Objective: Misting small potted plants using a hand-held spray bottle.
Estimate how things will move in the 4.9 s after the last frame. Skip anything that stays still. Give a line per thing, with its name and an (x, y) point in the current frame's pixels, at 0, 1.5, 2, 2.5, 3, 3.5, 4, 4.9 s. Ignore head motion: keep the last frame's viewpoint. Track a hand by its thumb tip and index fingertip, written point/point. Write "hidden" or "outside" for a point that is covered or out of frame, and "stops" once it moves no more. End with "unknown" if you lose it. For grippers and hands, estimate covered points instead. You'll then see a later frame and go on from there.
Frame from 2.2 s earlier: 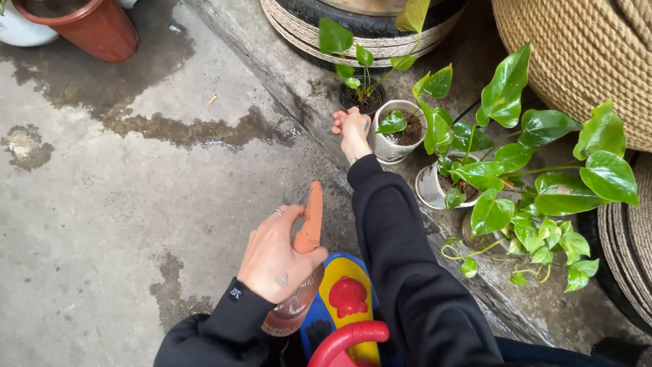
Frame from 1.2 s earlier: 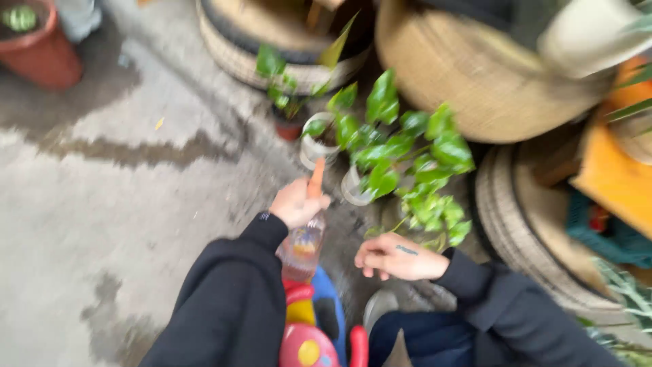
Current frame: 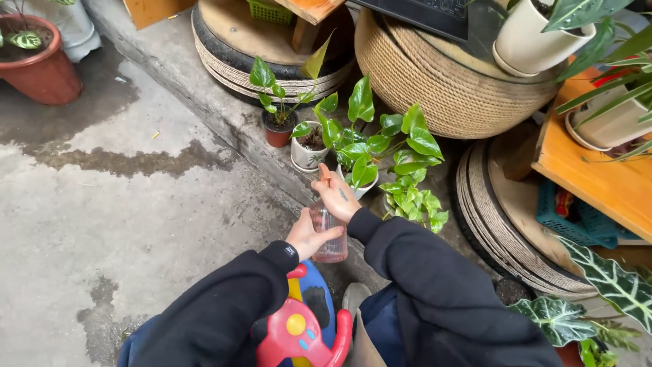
clear pink spray bottle with orange trigger: (328, 221) (335, 197) (332, 196) (336, 197) (339, 197) (342, 200) (341, 201) (337, 203)
left hand: (348, 230)/(320, 218) (338, 200)/(325, 203) (332, 199)/(321, 202) (343, 200)/(326, 205) (349, 203)/(331, 205) (351, 208)/(330, 208) (350, 205)/(333, 206) (347, 209)/(329, 209)
right hand: (306, 181)/(317, 177) (315, 165)/(317, 183) (312, 167)/(316, 185) (313, 166)/(317, 182) (316, 165)/(318, 178) (321, 168)/(324, 183) (319, 170)/(320, 186) (316, 172)/(315, 187)

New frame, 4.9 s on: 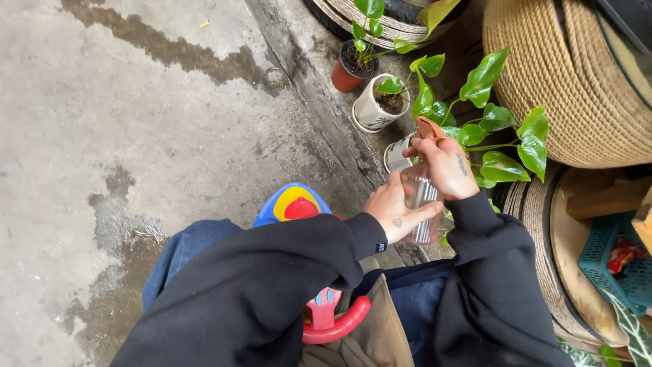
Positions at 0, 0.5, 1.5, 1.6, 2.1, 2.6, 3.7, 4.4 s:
clear pink spray bottle with orange trigger: (422, 188) (424, 191) (415, 182) (417, 181) (423, 187) (423, 187) (424, 190) (414, 205)
left hand: (443, 203)/(405, 189) (443, 206)/(405, 189) (444, 195)/(403, 178) (438, 192)/(405, 180) (441, 200)/(407, 189) (441, 198)/(405, 188) (441, 200)/(405, 189) (429, 217)/(388, 197)
right hand: (409, 143)/(397, 158) (410, 145)/(398, 159) (398, 138)/(402, 148) (401, 133)/(402, 128) (407, 130)/(400, 147) (408, 131)/(403, 150) (410, 134)/(404, 156) (399, 151)/(395, 167)

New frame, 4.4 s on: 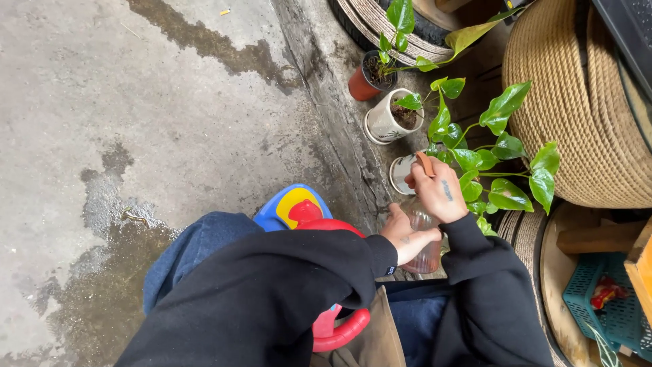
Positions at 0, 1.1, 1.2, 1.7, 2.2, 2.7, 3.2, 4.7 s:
clear pink spray bottle with orange trigger: (422, 219) (442, 208) (441, 209) (437, 205) (440, 208) (449, 206) (450, 212) (446, 216)
left hand: (437, 234)/(395, 208) (458, 226)/(425, 202) (456, 226)/(423, 203) (456, 224)/(418, 201) (455, 227)/(417, 199) (462, 230)/(428, 196) (469, 238)/(430, 205) (466, 238)/(427, 209)
right hand: (413, 165)/(406, 180) (434, 149)/(422, 166) (432, 150)/(422, 168) (428, 148)/(418, 165) (432, 148)/(420, 155) (453, 146)/(438, 152) (446, 152)/(430, 157) (433, 154)/(421, 164)

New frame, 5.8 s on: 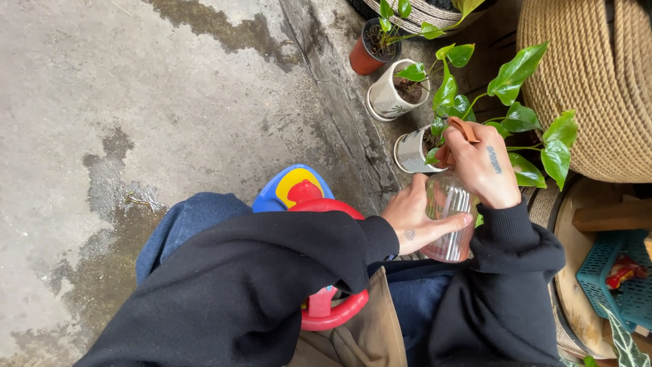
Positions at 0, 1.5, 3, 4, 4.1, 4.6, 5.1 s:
clear pink spray bottle with orange trigger: (451, 198) (446, 195) (424, 195) (410, 196) (410, 199) (395, 201) (399, 201)
left hand: (467, 218)/(429, 191) (465, 217)/(425, 187) (450, 197)/(415, 182) (429, 202)/(401, 191) (426, 204)/(400, 194) (413, 210)/(387, 191) (416, 209)/(391, 190)
right hand: (442, 132)/(431, 156) (439, 130)/(425, 142) (417, 126)/(429, 120) (404, 144)/(415, 160) (403, 148)/(420, 116) (388, 152)/(390, 157) (397, 151)/(399, 162)

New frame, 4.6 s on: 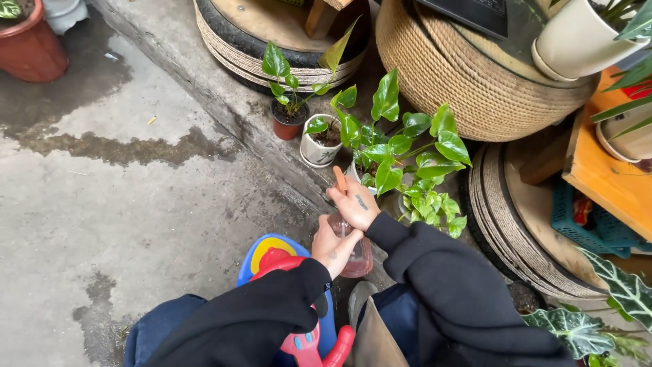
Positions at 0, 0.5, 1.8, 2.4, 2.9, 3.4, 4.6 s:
clear pink spray bottle with orange trigger: (349, 230) (351, 229) (369, 219) (374, 215) (373, 212) (369, 213) (367, 226)
left hand: (362, 232)/(339, 225) (362, 231)/(341, 222) (382, 227)/(354, 216) (385, 228)/(361, 212) (380, 223)/(360, 208) (378, 220)/(359, 209) (376, 225)/(356, 222)
right hand: (326, 192)/(334, 195) (331, 189)/(340, 196) (349, 174)/(350, 191) (344, 168)/(341, 185) (345, 162)/(345, 181) (344, 169)/(351, 186) (340, 184)/(348, 202)

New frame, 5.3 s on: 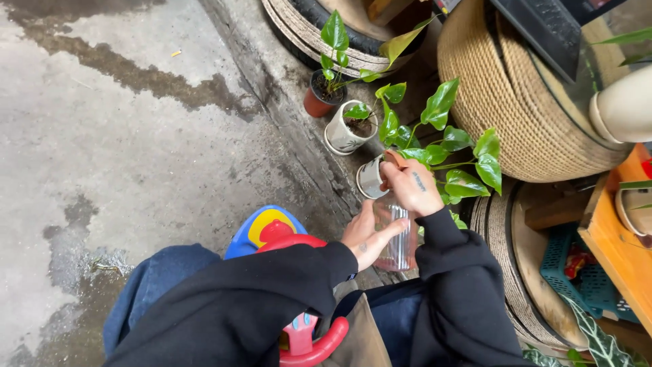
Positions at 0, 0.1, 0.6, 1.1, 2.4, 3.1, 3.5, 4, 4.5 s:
clear pink spray bottle with orange trigger: (393, 217) (395, 216) (391, 216) (390, 220) (398, 216) (396, 219) (397, 221) (397, 221) (383, 228)
left hand: (408, 219)/(382, 208) (409, 218)/(381, 206) (406, 219)/(379, 207) (403, 225)/(379, 211) (411, 227)/(387, 208) (405, 227)/(382, 210) (409, 226)/(384, 206) (413, 224)/(385, 205) (392, 226)/(376, 216)
right hand: (378, 166)/(378, 185) (380, 163)/(378, 183) (377, 159)/(375, 182) (375, 164)/(372, 184) (383, 157)/(377, 179) (383, 159)/(380, 181) (385, 162)/(383, 185) (382, 161)/(379, 186) (362, 176)/(373, 188)

